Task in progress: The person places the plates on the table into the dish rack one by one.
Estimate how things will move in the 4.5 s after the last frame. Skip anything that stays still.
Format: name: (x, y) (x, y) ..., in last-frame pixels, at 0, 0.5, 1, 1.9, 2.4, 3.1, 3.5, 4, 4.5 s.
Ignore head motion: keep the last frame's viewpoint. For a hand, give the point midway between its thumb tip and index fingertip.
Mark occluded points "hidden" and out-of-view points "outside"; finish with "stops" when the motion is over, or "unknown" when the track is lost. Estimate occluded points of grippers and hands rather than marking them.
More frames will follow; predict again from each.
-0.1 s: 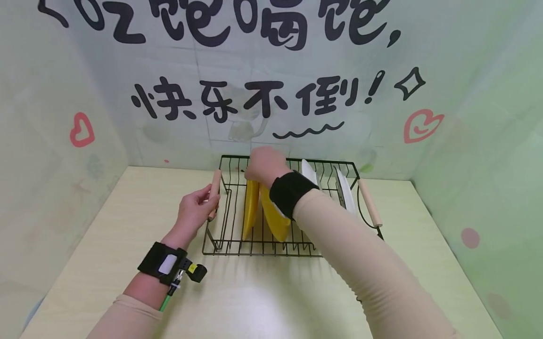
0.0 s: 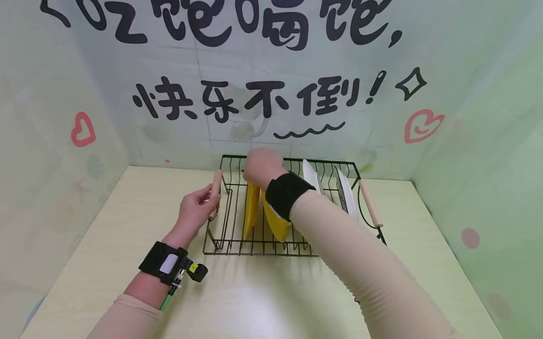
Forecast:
yellow plate: (251, 202) (247, 196) (232, 200) (231, 205) (234, 205) (239, 203) (242, 204) stops
right hand: (251, 175) (233, 163) (216, 168) (217, 183) (224, 174) (233, 181) (241, 178) (243, 177) (245, 164)

